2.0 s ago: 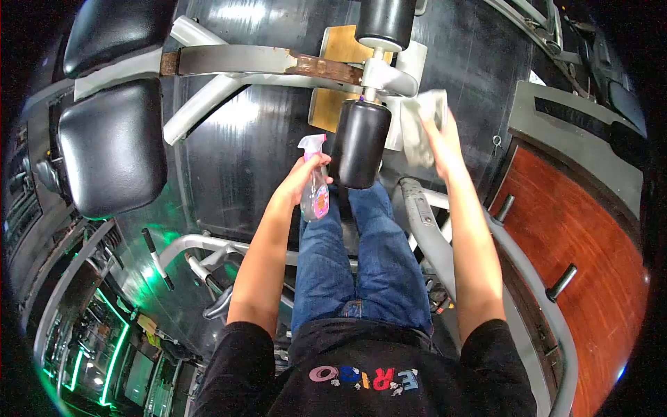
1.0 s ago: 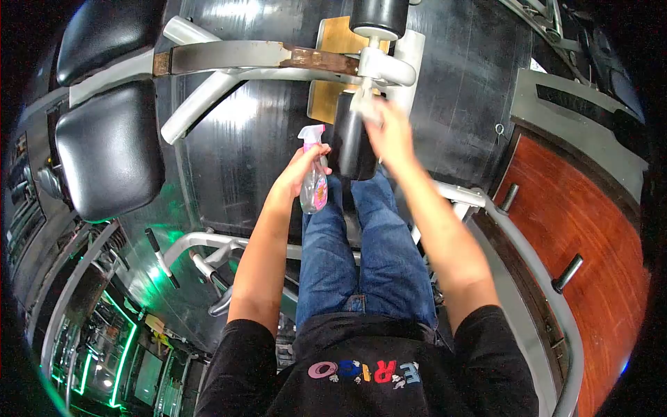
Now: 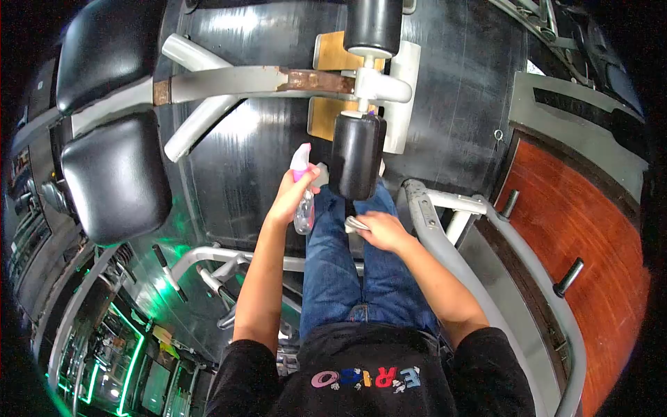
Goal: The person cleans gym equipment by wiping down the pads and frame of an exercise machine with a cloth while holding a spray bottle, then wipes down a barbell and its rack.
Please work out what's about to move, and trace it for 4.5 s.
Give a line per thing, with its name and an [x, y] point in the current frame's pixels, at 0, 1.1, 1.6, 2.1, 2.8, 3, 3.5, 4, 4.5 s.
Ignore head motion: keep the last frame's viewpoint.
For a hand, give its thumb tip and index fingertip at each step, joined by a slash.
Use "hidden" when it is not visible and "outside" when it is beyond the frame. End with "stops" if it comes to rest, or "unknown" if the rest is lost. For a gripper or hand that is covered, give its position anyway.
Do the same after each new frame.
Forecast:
clear spray bottle with pink nozzle: [304, 196] [382, 137] [371, 163] [364, 165] stops
light grey cleaning cloth: [356, 224] [400, 193] [426, 92] [356, 80] [343, 88] [339, 90] [371, 68] [366, 70] [419, 108]
left hand: [317, 169]/[316, 171] [410, 120]/[392, 130] [367, 135]/[371, 137] [360, 130]/[367, 137] [362, 129]/[369, 134] [359, 130]/[368, 136] [354, 127]/[367, 133] [347, 125]/[363, 133] [349, 126]/[363, 133]
right hand: [360, 232]/[358, 223] [398, 196]/[397, 185] [416, 90]/[420, 86] [371, 88]/[356, 73] [342, 81]/[341, 80] [352, 90]/[345, 86] [376, 89]/[367, 70] [340, 84]/[339, 84] [425, 123]/[420, 107]

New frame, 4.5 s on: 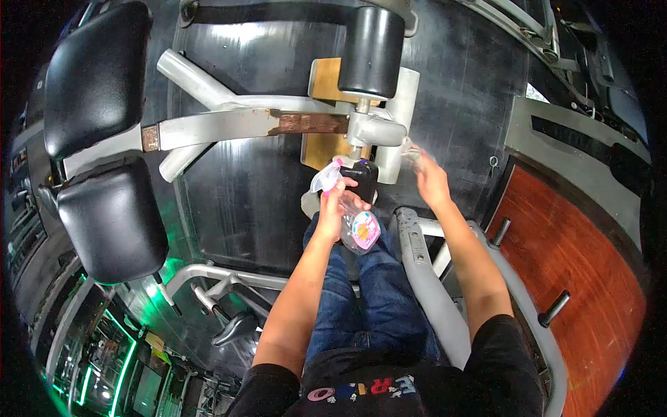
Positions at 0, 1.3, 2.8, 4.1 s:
clear spray bottle with pink nozzle: [352, 217] [354, 216] [406, 193] [377, 212]
light grey cleaning cloth: [413, 153] [373, 155] [420, 192] [400, 125]
left hand: [339, 181]/[354, 185] [336, 178]/[352, 182] [424, 182]/[409, 183] [369, 187]/[369, 192]
right hand: [418, 169]/[414, 152] [382, 165]/[382, 159] [425, 192]/[421, 188] [404, 136]/[403, 124]

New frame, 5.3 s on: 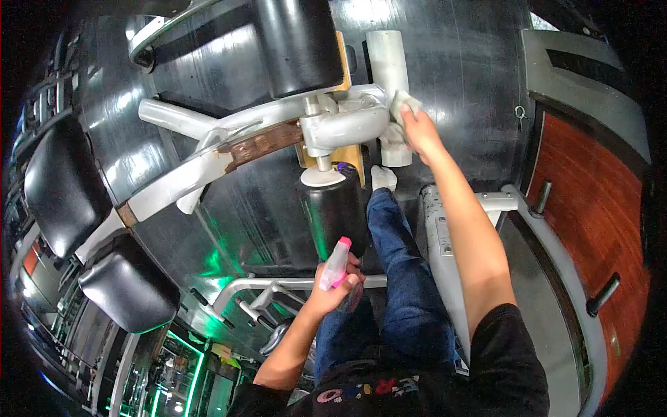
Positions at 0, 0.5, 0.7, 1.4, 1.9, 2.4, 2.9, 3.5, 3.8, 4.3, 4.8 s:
clear spray bottle with pink nozzle: [340, 276] [315, 321] [299, 328] [259, 368] [242, 407] outside outside hidden hidden outside outside
light grey cleaning cloth: [401, 115] [339, 232] [312, 207] [298, 191] [334, 294] hidden outside hidden hidden outside outside
left hand: [356, 276]/[354, 261] [329, 327]/[326, 313] [312, 336]/[309, 322] [272, 380]/[268, 366] [253, 414]/[248, 403] outside outside unknown
right hand: [403, 106]/[402, 115] [353, 246]/[353, 233] [333, 228]/[324, 213] [318, 215]/[304, 192] [345, 306]/[349, 287] unknown

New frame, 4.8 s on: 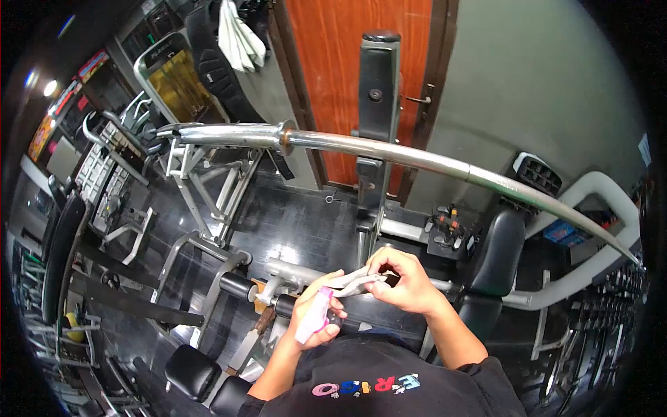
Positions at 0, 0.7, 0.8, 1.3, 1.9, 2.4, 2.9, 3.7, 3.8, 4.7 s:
clear spray bottle with pink nozzle: [316, 317] [321, 308] [310, 306] [192, 228] [189, 206] [197, 251] [188, 254] [207, 244] [205, 240] [221, 203]
light grey cleaning cloth: [354, 281] [347, 305] [341, 314] [282, 269] [265, 240] [185, 139] [194, 148] [190, 143] [188, 143] [263, 136]
left hand: [339, 328]/[339, 303] [331, 326]/[329, 301] [319, 323]/[317, 300] [189, 205]/[194, 200] [187, 188]/[187, 169] [198, 238]/[203, 224] [187, 242]/[196, 235] [207, 234]/[216, 223] [205, 230]/[214, 223] [227, 210]/[234, 204]
right hand: [368, 288]/[372, 273] [337, 302]/[327, 275] [327, 310]/[318, 296] [281, 268]/[279, 262] [263, 237]/[269, 228] [198, 146]/[181, 147] [210, 147]/[193, 151] [197, 150]/[189, 149] [195, 150]/[188, 148] [268, 148]/[257, 121]

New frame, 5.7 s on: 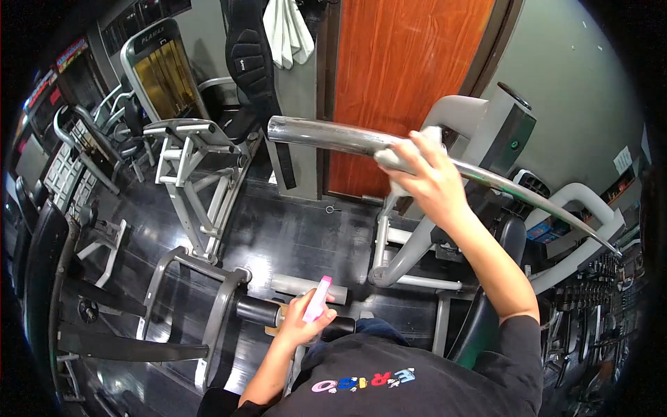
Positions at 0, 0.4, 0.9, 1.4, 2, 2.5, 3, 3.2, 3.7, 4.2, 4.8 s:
clear spray bottle with pink nozzle: [317, 302] [350, 307] [335, 309] [335, 310] [337, 308] [319, 305] [314, 305] [307, 302] [293, 288] [297, 293] [363, 286]
light grey cleaning cloth: [404, 158] [356, 141] [392, 157] [388, 134] [326, 128] [379, 150] [319, 146] [334, 143] [300, 131] [385, 210] [423, 286]
left hand: [334, 314]/[329, 300] [365, 322]/[358, 303] [349, 321]/[345, 303] [352, 323]/[345, 304] [351, 318]/[346, 302] [335, 315]/[328, 299] [331, 315]/[325, 299] [324, 312]/[319, 298] [310, 287]/[306, 272] [315, 298]/[311, 283] [380, 292]/[377, 278]
right hand: [405, 176]/[389, 166] [377, 145]/[350, 125] [405, 164]/[384, 138] [401, 146]/[389, 123] [342, 132]/[334, 117] [389, 161]/[370, 134] [322, 159]/[303, 147] [359, 150]/[330, 126] [321, 140]/[294, 124] [398, 223]/[380, 211] [424, 285]/[417, 278]

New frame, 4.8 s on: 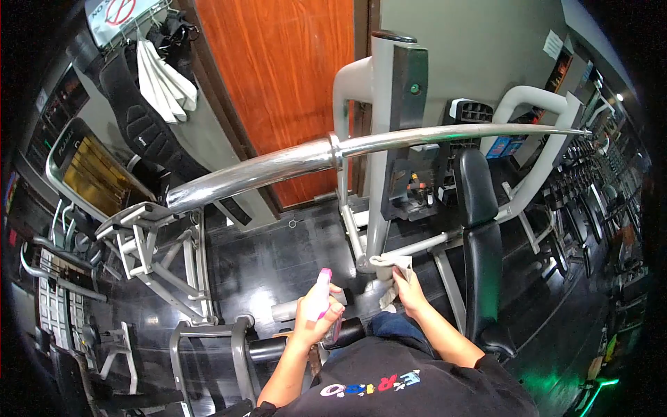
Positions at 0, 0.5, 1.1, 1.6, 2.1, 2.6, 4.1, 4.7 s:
clear spray bottle with pink nozzle: [324, 304] [343, 257] [391, 252] [409, 281] [384, 307] [344, 323] [326, 312] [312, 323]
light grey cleaning cloth: [392, 271] [393, 283] [426, 272] [441, 254] [430, 201] [376, 153] [403, 136] [405, 145]
left hand: [341, 305]/[336, 289] [368, 255]/[354, 246] [419, 248]/[397, 240] [429, 276]/[407, 268] [400, 299]/[385, 289] [361, 315]/[347, 304] [348, 311]/[336, 298] [335, 320]/[323, 308]
right hand: [391, 270]/[383, 266] [391, 286]/[380, 283] [424, 277]/[415, 275] [445, 251]/[435, 251] [446, 185]/[417, 176] [377, 186]/[357, 135] [352, 148]/[353, 138] [364, 162]/[355, 139]

